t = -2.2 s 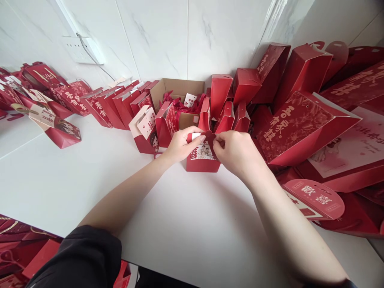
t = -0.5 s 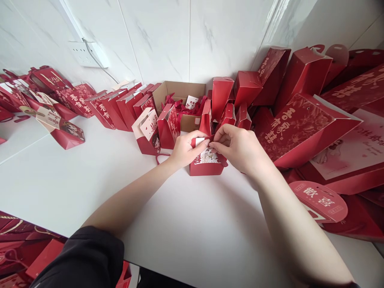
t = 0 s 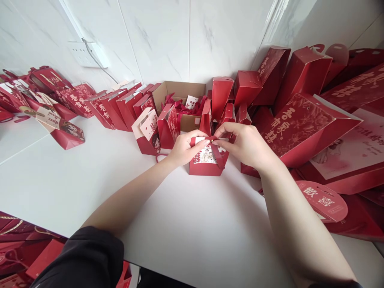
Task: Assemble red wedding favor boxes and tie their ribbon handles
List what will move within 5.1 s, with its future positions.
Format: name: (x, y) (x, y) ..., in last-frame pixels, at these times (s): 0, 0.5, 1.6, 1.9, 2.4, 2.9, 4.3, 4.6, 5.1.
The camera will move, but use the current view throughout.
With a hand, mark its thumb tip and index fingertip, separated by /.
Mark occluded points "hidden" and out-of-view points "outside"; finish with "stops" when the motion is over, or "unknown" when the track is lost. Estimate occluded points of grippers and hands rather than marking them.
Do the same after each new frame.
small red wedding favor box with ribbon handle: (207, 158) (206, 160) (209, 160) (209, 161) (207, 161) (203, 162) (203, 166) stops
left hand: (210, 143)/(209, 141) (213, 145)/(208, 141) (211, 147)/(206, 145) (211, 147)/(207, 144) (212, 146)/(206, 144) (204, 144)/(205, 137) (199, 148)/(199, 145) (199, 148)/(200, 145) (201, 150)/(201, 149)
right hand: (219, 142)/(216, 142) (217, 141)/(214, 142) (225, 129)/(219, 130) (222, 131)/(213, 124) (221, 144)/(220, 148) (217, 147)/(212, 154) (210, 143)/(212, 144) (210, 142)/(211, 144) (210, 144)/(206, 148)

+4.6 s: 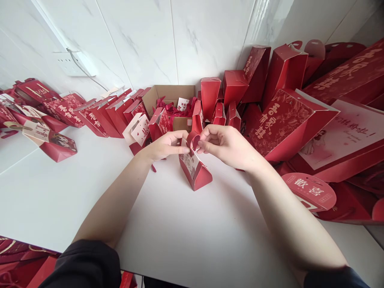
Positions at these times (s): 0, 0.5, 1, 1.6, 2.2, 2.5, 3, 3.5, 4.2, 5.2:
small red wedding favor box with ribbon handle: (195, 168) (195, 169) (195, 169) (193, 163) (192, 164) (190, 162) (190, 161) (193, 159) stops
left hand: (191, 151)/(192, 147) (193, 152)/(193, 151) (194, 151)/(193, 148) (192, 136)/(189, 147) (190, 140)/(190, 146) (185, 142)/(185, 155) (189, 144)/(179, 149) (193, 144)/(189, 152) (195, 144)/(193, 145) (193, 144)/(191, 147)
right hand: (200, 144)/(201, 146) (200, 146)/(196, 150) (199, 149)/(202, 153) (203, 138)/(202, 142) (200, 144)/(200, 146) (200, 144)/(200, 146) (199, 144)/(197, 147) (201, 136)/(199, 139) (199, 139)/(200, 139) (199, 139)/(202, 138)

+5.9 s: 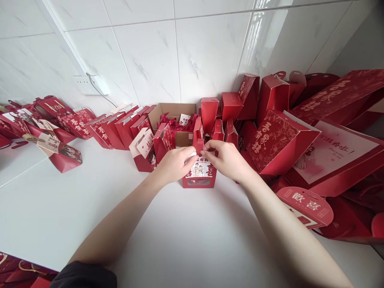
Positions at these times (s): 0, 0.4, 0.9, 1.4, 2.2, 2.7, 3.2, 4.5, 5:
left hand: (196, 157)/(189, 163) (199, 159)/(194, 160) (197, 158)/(192, 163) (197, 157)/(193, 163) (193, 152)/(191, 157) (195, 154)/(193, 159) (195, 155)/(196, 156) (194, 154)/(195, 156) (196, 155)/(196, 160)
right hand: (204, 152)/(205, 157) (206, 152)/(205, 156) (205, 155)/(204, 158) (205, 157)/(206, 159) (208, 149)/(206, 144) (200, 154)/(201, 155) (202, 155)/(200, 157) (205, 154)/(206, 147) (205, 155)/(203, 155)

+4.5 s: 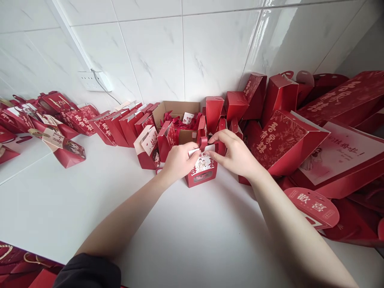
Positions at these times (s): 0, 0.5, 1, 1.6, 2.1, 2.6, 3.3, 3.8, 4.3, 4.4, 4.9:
left hand: (199, 152)/(200, 154) (201, 153)/(200, 158) (205, 158)/(201, 154) (200, 152)/(192, 159) (202, 154)/(202, 152) (200, 155)/(202, 155) (204, 157)/(195, 161) (204, 160)/(203, 151) (205, 161)/(203, 152) (205, 160)/(204, 152) (197, 144)/(187, 154)
right hand: (210, 152)/(211, 145) (210, 153)/(208, 153) (209, 153)/(210, 156) (209, 152)/(208, 154) (209, 153)/(206, 154) (208, 153)/(209, 158) (204, 150)/(206, 151) (204, 155)/(205, 153) (206, 156)/(202, 154) (206, 155)/(202, 152) (201, 152)/(203, 146)

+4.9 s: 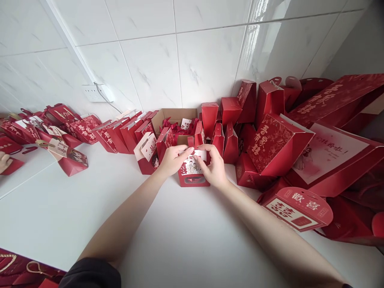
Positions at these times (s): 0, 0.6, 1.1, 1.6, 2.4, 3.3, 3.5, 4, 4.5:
left hand: (194, 149)/(185, 159) (194, 150)/(182, 159) (194, 151)/(184, 160) (196, 157)/(196, 156) (197, 157)/(198, 153) (201, 160)/(196, 160) (202, 162)/(195, 163) (195, 157)/(192, 160) (193, 159)/(193, 162)
right hand: (198, 156)/(199, 151) (198, 160)/(197, 156) (199, 161)/(198, 161) (201, 153)/(201, 155) (207, 147)/(204, 148) (198, 152)/(201, 156) (199, 153)/(202, 154) (200, 159)/(200, 158) (204, 160)/(200, 159)

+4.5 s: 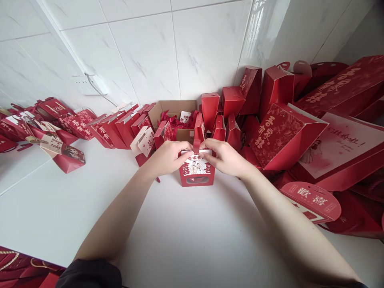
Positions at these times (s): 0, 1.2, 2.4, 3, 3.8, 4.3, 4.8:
left hand: (193, 153)/(192, 157) (197, 156)/(197, 154) (203, 158)/(201, 148) (196, 159)/(194, 139) (194, 158)/(195, 151) (195, 157)/(193, 152) (192, 147)/(185, 154)
right hand: (204, 154)/(200, 154) (199, 153)/(203, 150) (196, 154)/(200, 144) (203, 148)/(200, 147) (203, 152)/(198, 151) (201, 147)/(198, 146) (201, 152)/(195, 149)

